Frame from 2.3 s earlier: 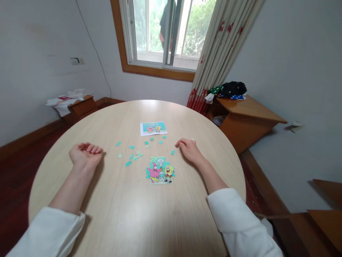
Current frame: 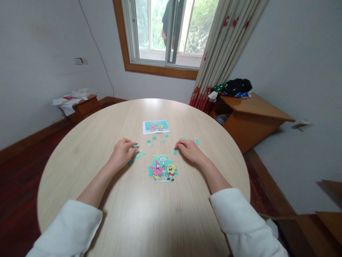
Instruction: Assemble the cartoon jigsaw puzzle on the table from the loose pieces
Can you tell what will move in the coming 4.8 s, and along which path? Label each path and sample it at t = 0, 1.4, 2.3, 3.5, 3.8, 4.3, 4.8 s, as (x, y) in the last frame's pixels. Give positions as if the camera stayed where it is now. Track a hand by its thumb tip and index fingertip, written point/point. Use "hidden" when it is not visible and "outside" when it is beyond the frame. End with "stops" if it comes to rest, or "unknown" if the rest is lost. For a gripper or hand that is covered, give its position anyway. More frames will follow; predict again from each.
pale green puzzle piece: (140, 151) hidden (150, 163) (178, 174) (179, 178) stops
right hand: (179, 145)/(175, 150) (179, 145)/(175, 150) (151, 165)/(145, 161) (177, 174)/(177, 174) (178, 177)/(179, 176) stops

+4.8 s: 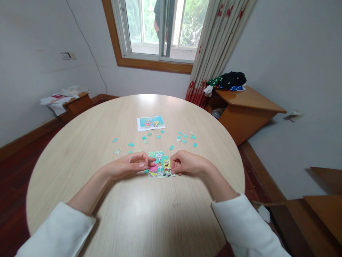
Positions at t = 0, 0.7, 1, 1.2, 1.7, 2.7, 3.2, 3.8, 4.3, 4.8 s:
left hand: (145, 167)/(146, 166) (146, 167)/(146, 166) (146, 167)/(147, 166) (144, 167)/(146, 166) (137, 154)/(139, 155) (130, 153)/(137, 160) (130, 147)/(142, 153) (130, 148)/(142, 154) (131, 148)/(142, 153) (125, 144)/(135, 145)
right hand: (172, 174)/(175, 172) (172, 175)/(176, 172) (173, 175)/(177, 170) (172, 173)/(177, 169) (172, 144)/(171, 140) (175, 151)/(172, 167) (179, 142)/(172, 151) (174, 144)/(166, 151) (173, 153)/(165, 154) (176, 144)/(166, 140)

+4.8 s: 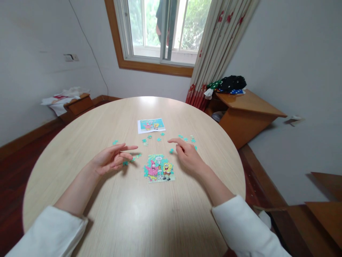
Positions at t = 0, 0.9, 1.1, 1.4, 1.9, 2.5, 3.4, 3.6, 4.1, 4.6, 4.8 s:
left hand: (125, 147)/(135, 148) (114, 142)/(115, 138) (102, 140)/(96, 139) (98, 141)/(92, 141) (98, 142)/(92, 143) (98, 141)/(93, 145) (107, 147)/(112, 143) (106, 148)/(108, 145) (111, 147)/(110, 146) (127, 144)/(125, 147) (129, 144)/(127, 146)
right hand: (176, 147)/(166, 143) (173, 156)/(163, 159) stops

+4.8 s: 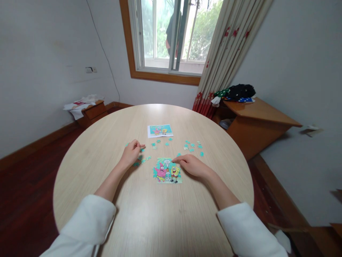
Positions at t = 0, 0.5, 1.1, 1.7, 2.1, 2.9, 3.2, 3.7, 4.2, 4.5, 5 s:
left hand: (140, 147)/(139, 148) (144, 149)/(142, 149) (145, 151)/(151, 148) (152, 156)/(157, 155) (149, 155)/(154, 156) (150, 154)/(153, 155) (151, 152)/(153, 152) (151, 154)/(153, 152) (151, 155)/(154, 154) (151, 155)/(153, 152) (149, 152)/(152, 148)
right hand: (180, 162)/(171, 164) (181, 160)/(172, 163) (183, 153)/(176, 155) (185, 151)/(177, 152) (179, 155)/(179, 153) (183, 154)/(176, 153) (183, 154)/(176, 154) (199, 146)/(194, 145) (198, 149)/(189, 147) (199, 149)/(192, 145) (206, 148)/(203, 148)

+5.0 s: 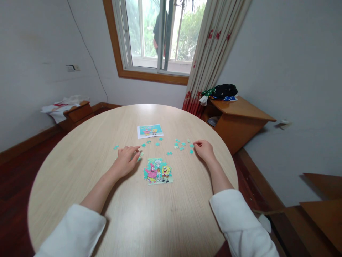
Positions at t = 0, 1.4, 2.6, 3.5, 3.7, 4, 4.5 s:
left hand: (139, 153)/(142, 149) (138, 154)/(141, 149) (139, 154)/(142, 149) (137, 154)/(140, 156) (133, 154)/(137, 155) stops
right hand: (195, 145)/(193, 146) (190, 150)/(194, 152) (171, 156)/(168, 152) (175, 146)/(170, 144) (166, 144)/(161, 142) stops

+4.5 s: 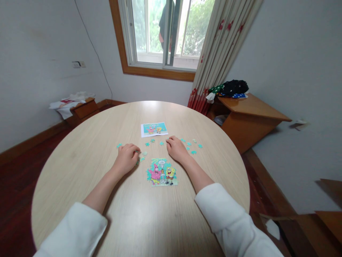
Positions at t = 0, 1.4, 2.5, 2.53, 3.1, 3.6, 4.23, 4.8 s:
left hand: (135, 153)/(139, 154) (125, 148)/(128, 152) (125, 148)/(127, 152) (125, 148)/(127, 152) (124, 148)/(127, 152) (125, 148)/(127, 152) (124, 148)/(127, 152) (138, 155)/(136, 157)
right hand: (168, 143)/(165, 144) (170, 146)/(167, 147) (179, 141)/(175, 141) stops

